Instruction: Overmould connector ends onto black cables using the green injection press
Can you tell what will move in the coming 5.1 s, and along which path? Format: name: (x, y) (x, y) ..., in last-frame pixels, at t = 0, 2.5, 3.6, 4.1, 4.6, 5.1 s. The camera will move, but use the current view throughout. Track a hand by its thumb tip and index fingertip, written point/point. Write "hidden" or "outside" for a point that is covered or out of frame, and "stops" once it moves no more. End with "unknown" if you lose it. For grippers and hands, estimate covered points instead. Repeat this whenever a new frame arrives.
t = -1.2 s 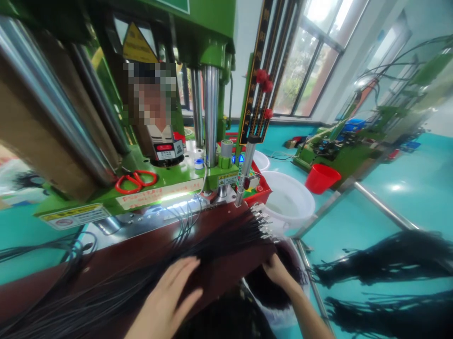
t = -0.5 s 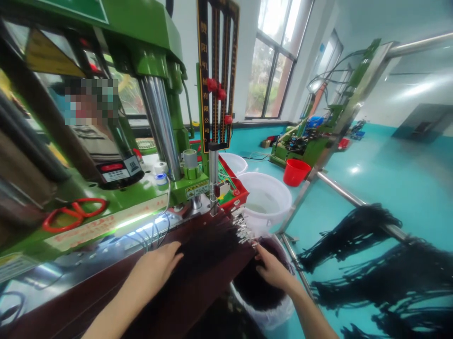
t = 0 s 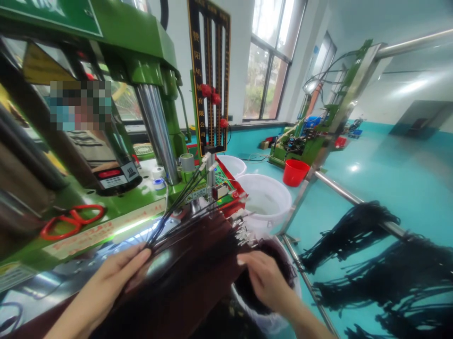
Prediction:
slotted metal jig bar: hidden hidden (181, 238) (200, 239) (201, 244) (201, 240)
bunch of black cables with connectors: (164, 224) (201, 300) (174, 288) (186, 281) (197, 274) (187, 285)
right hand: (250, 270)/(236, 261) (193, 253)/(176, 249) (197, 241)/(195, 241) (216, 250)/(208, 246) (213, 255)/(206, 247) (214, 253)/(208, 246)

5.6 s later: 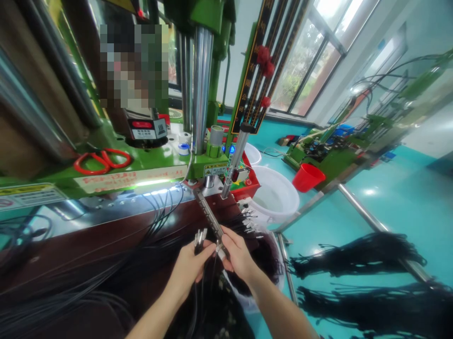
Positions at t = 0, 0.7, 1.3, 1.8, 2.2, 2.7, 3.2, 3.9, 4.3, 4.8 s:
slotted metal jig bar: (210, 218) (207, 217) (198, 227) (204, 221) (201, 221) (199, 222) (196, 228) (198, 226) (195, 229) (193, 234)
bunch of black cables with connectors: (199, 251) (194, 251) (194, 256) (196, 262) (196, 262) (193, 266) (193, 268) stops
left hand: (217, 242)/(213, 252) (210, 240)/(206, 246) (213, 245)/(203, 255) (206, 237)/(199, 250) (204, 237)/(200, 250) (193, 235)/(195, 244) (198, 233)/(196, 247) (183, 230)/(182, 240) (191, 233)/(186, 248) (181, 233)/(181, 250)
right hand: (223, 234)/(216, 225) (221, 237)/(213, 229) (214, 244)/(207, 233) (220, 238)/(213, 230) (219, 240)/(211, 230) (217, 241)/(210, 232) (215, 244)/(206, 233) (216, 241)/(209, 233) (215, 243)/(207, 236) (214, 247)/(205, 239)

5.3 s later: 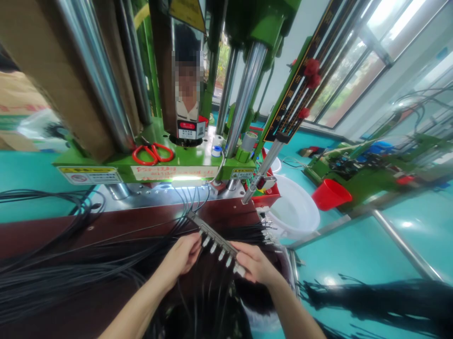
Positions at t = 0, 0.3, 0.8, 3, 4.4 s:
slotted metal jig bar: (213, 236) (214, 238) (211, 240) (199, 220) (199, 220)
bunch of black cables with connectors: (210, 272) (209, 272) (208, 276) (201, 238) (201, 238)
left hand: (201, 231)/(192, 251) (203, 232)/(190, 252) (203, 233)/(192, 252) (182, 221)/(183, 224) (189, 195)/(194, 191)
right hand: (235, 254)/(225, 243) (234, 255)/(223, 244) (234, 263)/(222, 251) (183, 188)/(182, 184) unknown

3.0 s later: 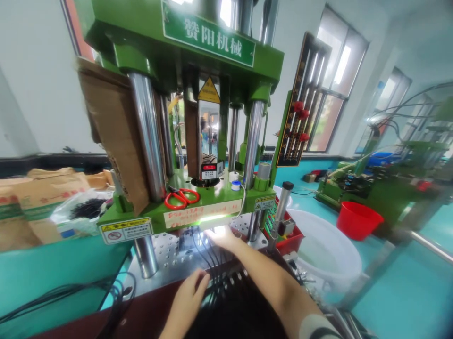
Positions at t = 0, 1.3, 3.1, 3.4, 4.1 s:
bunch of black cables with connectors: (225, 296) (225, 296) (225, 296) (225, 296) (246, 311)
bunch of black cables with connectors: (207, 259) (219, 268) hidden hidden (70, 295)
left hand: (210, 275)/(210, 281) (212, 241)/(215, 235) unknown

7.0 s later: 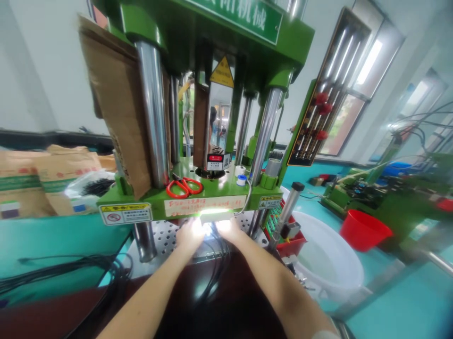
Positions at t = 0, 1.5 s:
left hand: (203, 222)/(199, 223) (206, 221)/(207, 218)

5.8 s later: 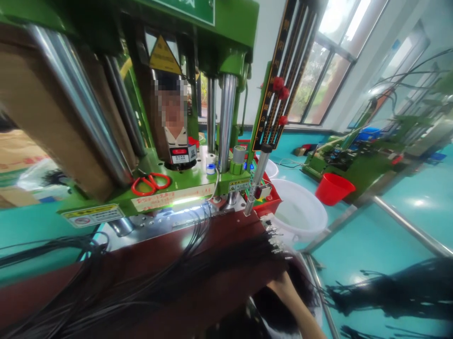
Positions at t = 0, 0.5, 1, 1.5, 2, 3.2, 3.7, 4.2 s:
bunch of black cables with connectors: hidden hidden hidden hidden hidden (238, 253) (282, 267) (250, 297)
right hand: (261, 276)/(261, 266) (266, 277)/(266, 262) (275, 274)/(269, 256) (292, 277)/(288, 254) (300, 268)/(296, 249) (270, 227)/(260, 214) (278, 241)/(261, 235) (250, 266)/(231, 248)

